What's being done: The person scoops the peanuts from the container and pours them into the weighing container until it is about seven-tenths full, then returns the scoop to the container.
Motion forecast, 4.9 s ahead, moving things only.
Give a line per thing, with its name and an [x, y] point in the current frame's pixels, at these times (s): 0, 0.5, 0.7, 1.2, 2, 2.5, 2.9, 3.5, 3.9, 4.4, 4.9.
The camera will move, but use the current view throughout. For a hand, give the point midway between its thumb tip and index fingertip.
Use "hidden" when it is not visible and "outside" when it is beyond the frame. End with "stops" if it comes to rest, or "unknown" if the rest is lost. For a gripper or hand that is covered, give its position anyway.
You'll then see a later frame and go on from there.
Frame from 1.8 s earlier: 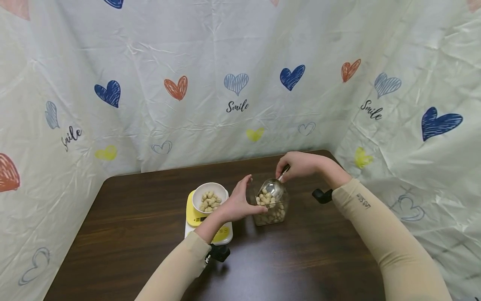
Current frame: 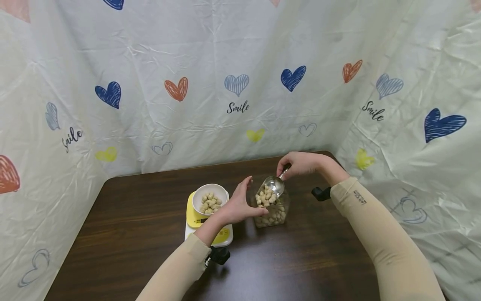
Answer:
metal scoop: [274, 186] [273, 185] [274, 184] [277, 179] [278, 180] [277, 176] [267, 176] [244, 175] [236, 179] [231, 179] [230, 178]
left hand: [265, 192] [265, 192] [265, 193] [265, 192] [264, 192] [238, 184] [212, 191] [211, 199] stops
right hand: [287, 178] [288, 175] [289, 174] [293, 170] [296, 173] [294, 171] [284, 170] [263, 168] [254, 171] [247, 171] [247, 170]

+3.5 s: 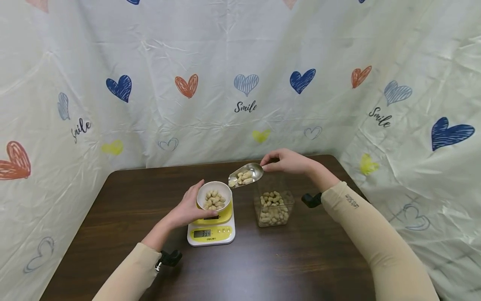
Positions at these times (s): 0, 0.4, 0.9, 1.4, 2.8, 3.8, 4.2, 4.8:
metal scoop: [250, 174] [242, 177] [236, 178] [236, 177] [278, 174] [273, 190] [273, 195] [275, 196]
left hand: [216, 196] [216, 198] [216, 198] [216, 198] [255, 190] [270, 191] stops
right hand: [269, 168] [260, 170] [253, 170] [253, 170] [298, 166] [288, 181] [283, 188] [286, 188]

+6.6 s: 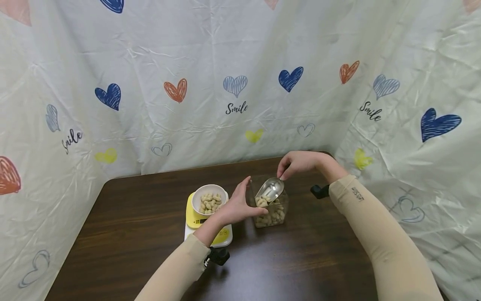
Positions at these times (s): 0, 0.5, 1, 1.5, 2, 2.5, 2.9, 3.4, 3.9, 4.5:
metal scoop: [272, 188] [272, 188] [274, 184] [276, 179] [271, 176] [263, 170] [252, 171] [239, 174] [231, 180] [229, 179]
left hand: [265, 192] [264, 193] [265, 193] [264, 192] [260, 193] [228, 185] [203, 187] [204, 197] [209, 202] [209, 201]
right hand: [287, 178] [288, 178] [290, 175] [292, 172] [289, 169] [282, 165] [273, 166] [259, 169] [249, 174] [246, 170]

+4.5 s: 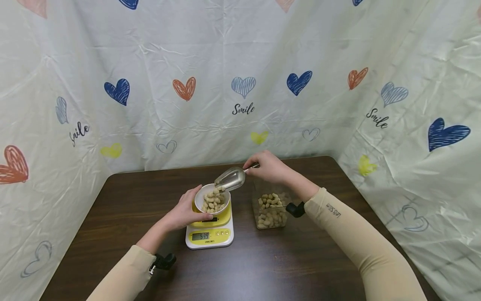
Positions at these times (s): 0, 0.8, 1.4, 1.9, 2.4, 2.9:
metal scoop: [233, 179] [243, 175] [270, 167] [277, 186] [272, 197] [270, 200]
right hand: [250, 171] [262, 166] [291, 161] [297, 178] [286, 189] [282, 188]

